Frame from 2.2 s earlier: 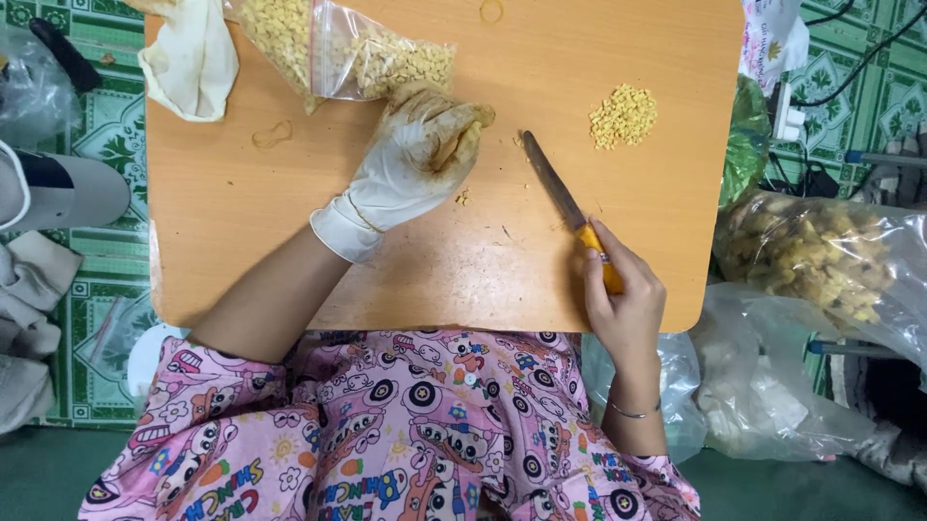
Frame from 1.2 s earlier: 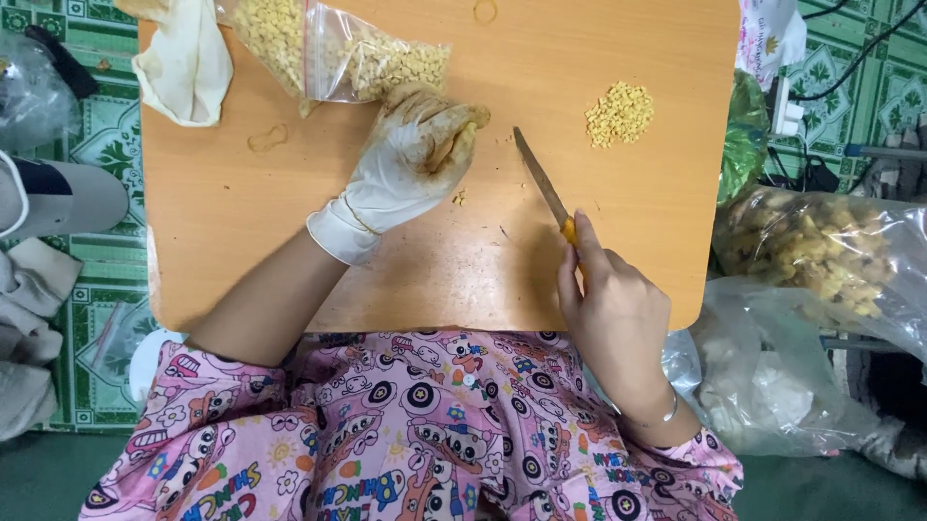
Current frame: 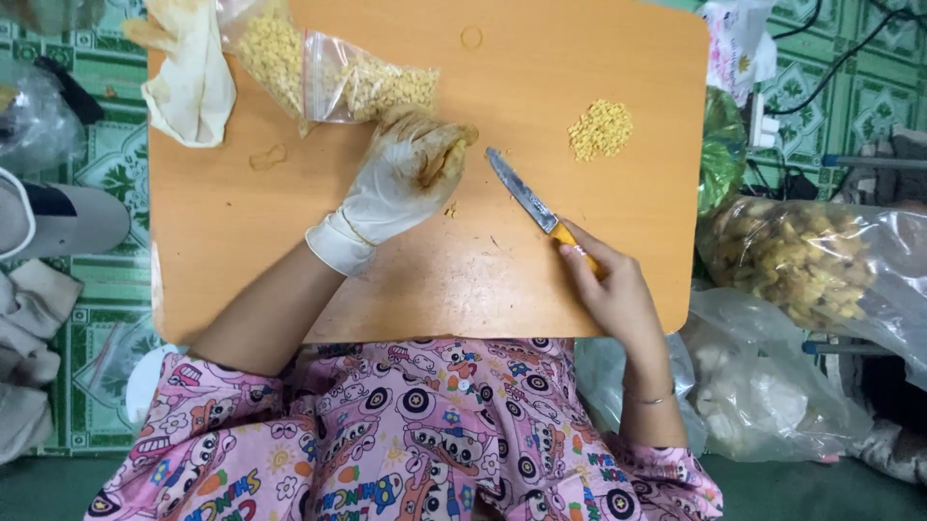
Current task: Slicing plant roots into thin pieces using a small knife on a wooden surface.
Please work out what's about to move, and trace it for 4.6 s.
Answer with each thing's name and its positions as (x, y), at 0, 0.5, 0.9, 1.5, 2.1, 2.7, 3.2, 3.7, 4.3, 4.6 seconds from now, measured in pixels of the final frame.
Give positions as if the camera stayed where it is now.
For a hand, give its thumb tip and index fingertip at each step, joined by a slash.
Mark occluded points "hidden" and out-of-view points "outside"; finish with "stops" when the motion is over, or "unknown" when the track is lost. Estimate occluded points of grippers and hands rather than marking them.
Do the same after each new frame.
small knife with yellow handle: (547, 220) (570, 208) (560, 225) (573, 212) (590, 205) (574, 199) (571, 214) (602, 200) (569, 211) (561, 198)
left hand: (457, 153)/(471, 133) (480, 149)/(474, 146) (482, 157)/(483, 149) (484, 161)/(474, 160) (480, 162)/(470, 157) (479, 168)/(464, 168) (480, 166)/(472, 154) (478, 165)/(473, 148) (475, 150)/(467, 141) (460, 162)/(461, 129)
right hand: (567, 257)/(561, 225) (586, 242)/(588, 222) (579, 251)/(579, 233) (591, 242)/(592, 234) (594, 240)/(603, 239) (565, 233)/(583, 237) (566, 247)/(581, 250) (594, 240)/(607, 245) (591, 243)/(600, 232) (576, 234)/(582, 211)

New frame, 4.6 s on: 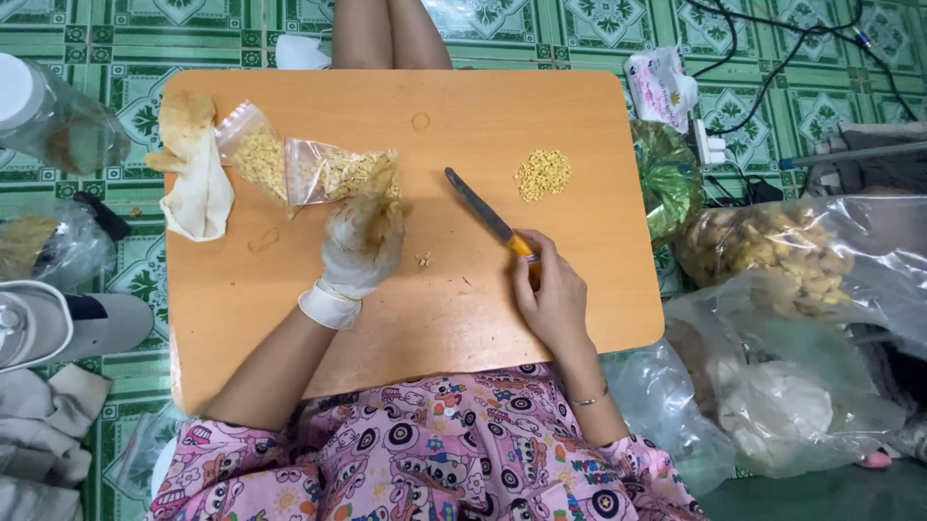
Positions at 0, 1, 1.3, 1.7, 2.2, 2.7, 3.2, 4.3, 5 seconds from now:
small knife with yellow handle: (503, 232) (483, 256) (485, 261) (487, 260) (488, 259) (488, 259) (489, 260) (486, 273) (486, 277)
left hand: (403, 215)/(396, 189) (404, 206)/(402, 196) (423, 208)/(420, 192) (425, 218)/(423, 200) (436, 227)/(435, 208) (437, 227)/(433, 213) (432, 224)/(435, 205) (420, 224)/(431, 196) (422, 230)/(431, 211)
right hand: (522, 260)/(524, 239) (491, 263)/(500, 255) (485, 264)/(493, 256) (486, 263)/(492, 255) (485, 264)/(491, 255) (487, 263)/(492, 254) (489, 265)/(494, 255) (487, 278)/(501, 269) (488, 279)/(497, 270)

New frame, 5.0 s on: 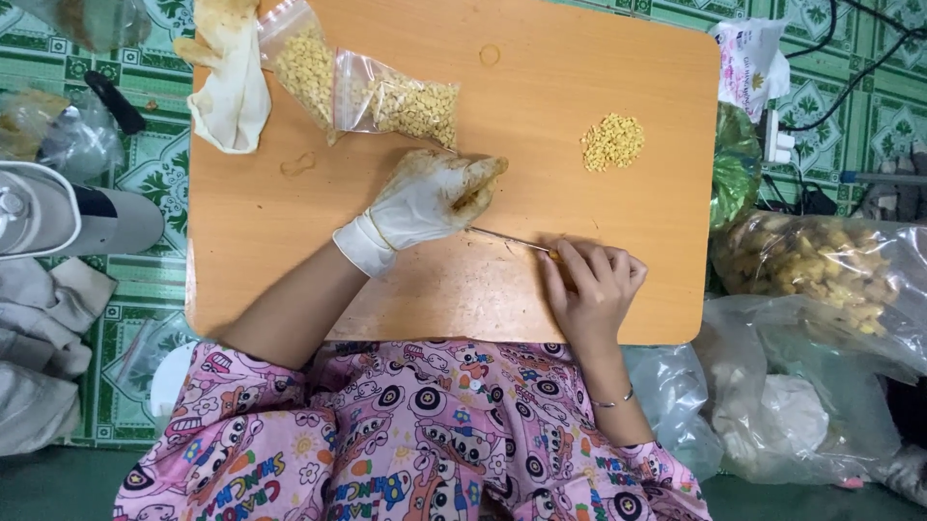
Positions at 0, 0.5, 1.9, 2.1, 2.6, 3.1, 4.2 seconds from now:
small knife with yellow handle: (539, 247) (541, 248) (508, 260) (506, 263) (518, 266) (529, 264) (559, 250)
left hand: (484, 184)/(500, 163) (493, 194)/(490, 195) (490, 188)/(510, 171) (487, 188)/(510, 175) (483, 182)/(506, 164) (479, 183)/(502, 148) (480, 183)/(504, 150)
right hand: (540, 250)/(553, 242) (540, 248)/(552, 240) (531, 282)/(513, 257) (532, 286)/(510, 251) (530, 283)/(518, 248) (545, 279)/(531, 254) (573, 258)/(560, 245)

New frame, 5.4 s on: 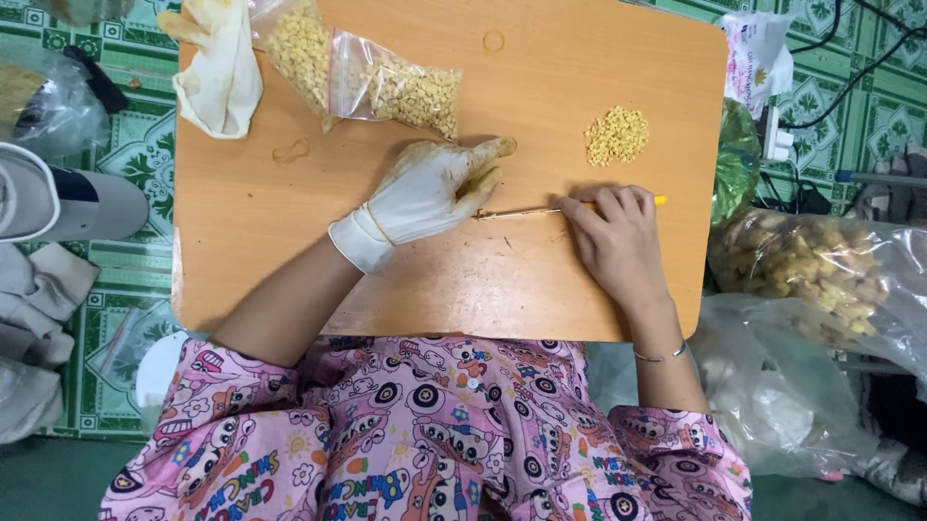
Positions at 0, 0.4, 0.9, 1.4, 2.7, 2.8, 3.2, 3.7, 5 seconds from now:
small knife with yellow handle: (568, 207) (568, 205) (568, 203) (563, 223) (570, 243) (582, 240) (570, 242) (568, 241) (514, 289)
left hand: (488, 181)/(509, 146) (507, 209)/(514, 159) (513, 217)/(498, 174) (499, 186)/(507, 147) (499, 186)/(508, 141) (501, 185)/(509, 142) (496, 180)/(507, 138) (494, 180)/(511, 139) (481, 158)/(506, 138)
right hand: (569, 211)/(557, 205) (571, 209)/(554, 203) (572, 213)/(554, 204) (568, 235)/(557, 219) (592, 277)/(584, 250) (604, 275)/(595, 244) (592, 280)/(581, 244) (589, 282)/(578, 240) (550, 324)/(535, 293)

